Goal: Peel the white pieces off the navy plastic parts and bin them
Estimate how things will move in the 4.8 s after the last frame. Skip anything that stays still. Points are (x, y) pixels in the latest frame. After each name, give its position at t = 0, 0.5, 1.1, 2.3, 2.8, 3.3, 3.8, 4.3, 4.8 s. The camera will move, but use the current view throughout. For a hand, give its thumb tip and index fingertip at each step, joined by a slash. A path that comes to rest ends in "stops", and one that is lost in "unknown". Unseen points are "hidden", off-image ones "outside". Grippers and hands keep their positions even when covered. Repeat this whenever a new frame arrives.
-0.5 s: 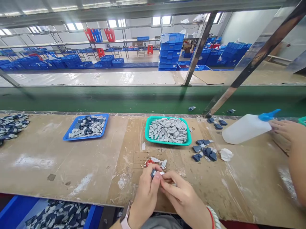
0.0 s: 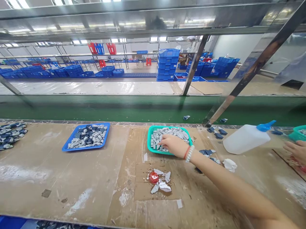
navy plastic part: (186, 118) (186, 118) hidden (147, 193) (162, 186) hidden hidden hidden hidden
small white plastic piece: hidden hidden (179, 154) (172, 183) hidden hidden hidden hidden hidden
navy plastic part: (224, 120) (224, 120) (224, 120) (224, 120) (224, 120) (224, 120) (224, 120) (198, 114) (176, 109)
small white plastic piece: hidden hidden hidden hidden hidden hidden hidden (162, 154) (186, 173)
right hand: (165, 145)/(161, 148) (150, 143)/(157, 150) (178, 151)/(171, 149) (177, 188)/(172, 186) (174, 194)/(166, 193) (160, 147)/(161, 149) (150, 144)/(153, 139) (165, 156)/(165, 157) (188, 175)/(183, 173)

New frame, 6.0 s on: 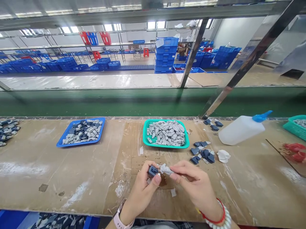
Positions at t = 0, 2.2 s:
left hand: (159, 175)/(159, 171) (193, 99)/(190, 96)
right hand: (173, 173)/(168, 171) (186, 171)/(179, 166)

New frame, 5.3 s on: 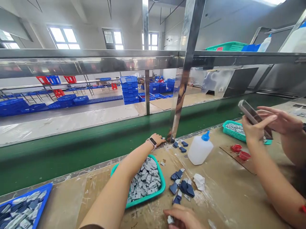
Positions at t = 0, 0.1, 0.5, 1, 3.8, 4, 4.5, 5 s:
small white plastic piece: (170, 219) (171, 221) (175, 226) outside hidden hidden hidden hidden
navy plastic part: hidden hidden (132, 150) outside hidden hidden hidden hidden
small white plastic piece: hidden hidden hidden hidden (176, 228) (174, 222) outside outside
left hand: (163, 143)/(163, 140) (164, 143)/(163, 140) (135, 154)/(133, 152) outside (188, 176)/(188, 173) (186, 175)/(184, 171) (185, 167)/(180, 163) outside

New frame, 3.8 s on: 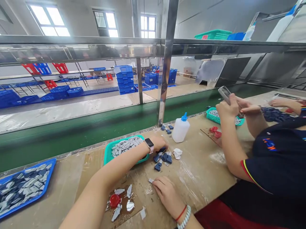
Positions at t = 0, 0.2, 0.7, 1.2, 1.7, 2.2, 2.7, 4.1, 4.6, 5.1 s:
small white plastic piece: (151, 181) (151, 178) (140, 197) (121, 222) (125, 219) (120, 210) hidden hidden hidden hidden
navy plastic part: hidden hidden hidden (97, 222) outside (112, 217) outside outside hidden hidden
left hand: (166, 150)/(167, 148) (165, 150)/(165, 147) (165, 143)/(162, 141) (101, 219)/(97, 224) outside (119, 220)/(121, 208) (110, 222)/(118, 218) outside unknown
right hand: (156, 184)/(152, 187) (156, 183)/(153, 185) (143, 201)/(141, 198) (125, 225)/(124, 225) (128, 223)/(129, 222) (124, 214)/(121, 211) outside (120, 187)/(119, 187) (113, 160)/(116, 158) (131, 187)/(128, 179)

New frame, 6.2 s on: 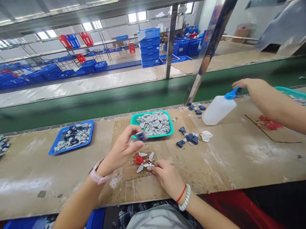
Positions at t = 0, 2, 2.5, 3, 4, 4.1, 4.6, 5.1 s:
small white plastic piece: hidden hidden (169, 150) (179, 153) (148, 162) (145, 163) (135, 172) (139, 181)
navy plastic part: hidden hidden hidden hidden (120, 174) (127, 172) (132, 174) (136, 182)
right hand: (154, 169)/(151, 171) (129, 122)/(132, 124) (175, 153)/(172, 157) (180, 155)/(177, 154) (150, 164)/(148, 163) (147, 165)/(145, 163) (142, 176)/(135, 175) (148, 187)/(141, 182)

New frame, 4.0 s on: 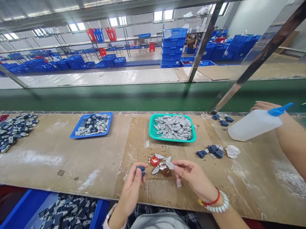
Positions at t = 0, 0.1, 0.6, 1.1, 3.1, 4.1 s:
small white plastic piece: (169, 164) (169, 164) (161, 172) (164, 182) hidden hidden
navy plastic part: (141, 170) (149, 169) (157, 174) (161, 183) hidden hidden
left hand: (140, 168)/(146, 168) (148, 166)/(154, 169) (155, 170)/(164, 174) (167, 181)/(166, 181) (98, 150)/(99, 145) (171, 140)/(178, 141)
right hand: (173, 167)/(168, 165) (173, 168)/(167, 165) (169, 178)/(162, 175) (174, 191)/(165, 184) (160, 129)/(155, 128) (208, 173)/(202, 167)

